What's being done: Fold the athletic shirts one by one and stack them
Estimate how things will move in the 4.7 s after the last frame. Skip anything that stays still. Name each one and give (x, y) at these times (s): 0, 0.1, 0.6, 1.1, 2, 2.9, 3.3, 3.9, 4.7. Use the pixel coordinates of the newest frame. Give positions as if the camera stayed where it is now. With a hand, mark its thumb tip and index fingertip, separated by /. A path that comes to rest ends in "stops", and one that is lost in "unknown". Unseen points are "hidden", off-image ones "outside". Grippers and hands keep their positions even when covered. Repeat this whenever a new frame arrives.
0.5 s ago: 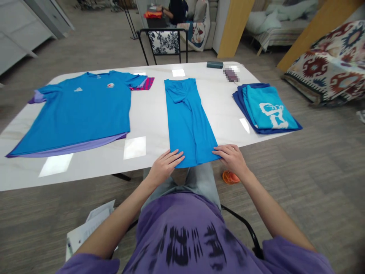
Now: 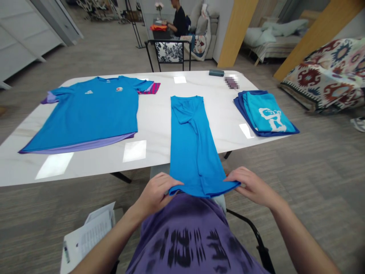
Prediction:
blue athletic shirt: (194, 145) (193, 153) (189, 117) (190, 123) (259, 82) (270, 115) (265, 113) (269, 113) (269, 113)
blue athletic shirt with chest logos: (91, 113) (91, 113) (91, 113) (91, 113) (91, 113) (91, 113) (91, 113) (91, 114) (100, 115)
left hand: (177, 189)/(188, 179) (175, 196)/(187, 180) (177, 96)/(173, 93) (180, 107)/(175, 104) unknown
right hand: (232, 182)/(224, 181) (237, 182)/(228, 181) (201, 94)/(205, 93) (198, 106)/(205, 103) (319, 67)/(330, 57) (257, 103)/(262, 99) (257, 97)/(260, 97) (158, 96)/(162, 96) (138, 77)/(138, 78)

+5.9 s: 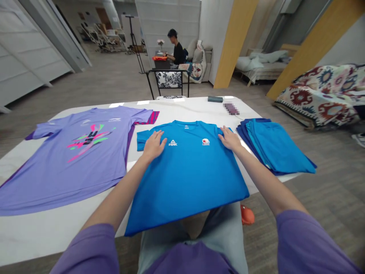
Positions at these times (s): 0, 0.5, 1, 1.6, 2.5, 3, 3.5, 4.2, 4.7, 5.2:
blue athletic shirt with chest logos: (188, 169) (188, 174) (191, 167) (189, 159) (192, 159) (191, 159) (207, 158) (210, 158) (196, 156) (195, 156)
left hand: (166, 140)/(164, 133) (166, 134)/(163, 128) (173, 122)/(168, 116) (160, 206)/(158, 182) (142, 126)/(137, 130) (141, 122)/(139, 120) unknown
right hand: (219, 135)/(220, 129) (207, 133)/(210, 126) (199, 121)/(202, 114) (230, 181)/(231, 163) (140, 233)/(144, 226) (144, 222)/(149, 226) (195, 217)/(186, 210) (201, 169)/(200, 166) (167, 118)/(170, 116) (167, 112)/(171, 111)

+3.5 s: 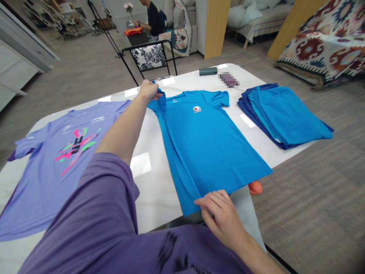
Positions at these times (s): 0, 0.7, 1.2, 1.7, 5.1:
blue athletic shirt with chest logos: (206, 145) (211, 142) (195, 143) (194, 143) (197, 148)
right hand: (203, 211)/(191, 206) (202, 160)/(200, 156) (154, 105)/(158, 103) (153, 98)/(157, 96) (230, 174)/(225, 168)

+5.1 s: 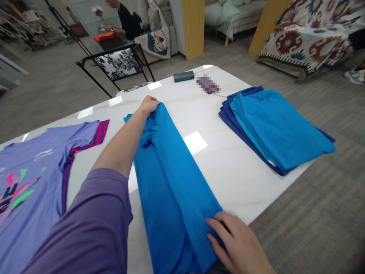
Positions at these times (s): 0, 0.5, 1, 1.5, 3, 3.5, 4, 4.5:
blue athletic shirt with chest logos: (170, 186) (168, 186) (168, 182) (167, 179) (174, 189) (169, 193) (296, 248) (283, 124)
left hand: (160, 102)/(157, 100) (165, 119)/(164, 110) (143, 142)/(141, 126) outside (149, 186)/(145, 167) (137, 174)/(130, 174) unknown
right hand: (211, 236)/(205, 223) (201, 250)/(190, 219) (212, 271)/(195, 241) (230, 244)/(212, 239) (167, 178)/(171, 156) (173, 165)/(174, 158) unknown

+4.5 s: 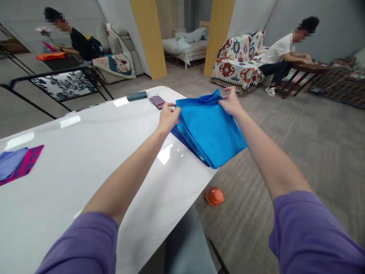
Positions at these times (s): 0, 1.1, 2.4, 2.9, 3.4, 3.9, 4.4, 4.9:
lavender shirt with colorful print: (11, 163) (11, 163) outside outside (139, 197) (139, 208) (126, 190) (94, 205)
left hand: (181, 110)/(175, 106) outside unknown

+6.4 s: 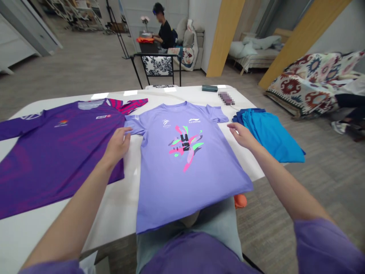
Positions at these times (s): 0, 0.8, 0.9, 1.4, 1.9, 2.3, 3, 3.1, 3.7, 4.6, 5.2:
lavender shirt with colorful print: (185, 158) (188, 162) (188, 161) (189, 155) (190, 149) (192, 149) (200, 147) (202, 146) (202, 150) (195, 147) (195, 147)
left hand: (130, 135)/(131, 131) (157, 116)/(155, 112) (159, 115)/(156, 110) (138, 112)/(134, 110) (131, 118)/(125, 116) (128, 116)/(124, 117) (167, 81)/(167, 87) (178, 84)/(178, 91) (182, 142)/(180, 131) (181, 142)/(178, 129) (180, 142)/(175, 131)
right hand: (230, 129)/(226, 126) (204, 110)/(206, 106) (203, 109)/(204, 105) (200, 124)/(201, 119) (135, 206)/(147, 194) (143, 202)/(142, 199) (191, 193)/(185, 189) (198, 190)/(194, 186) (195, 144)/(194, 142) (160, 103)/(166, 103) unknown

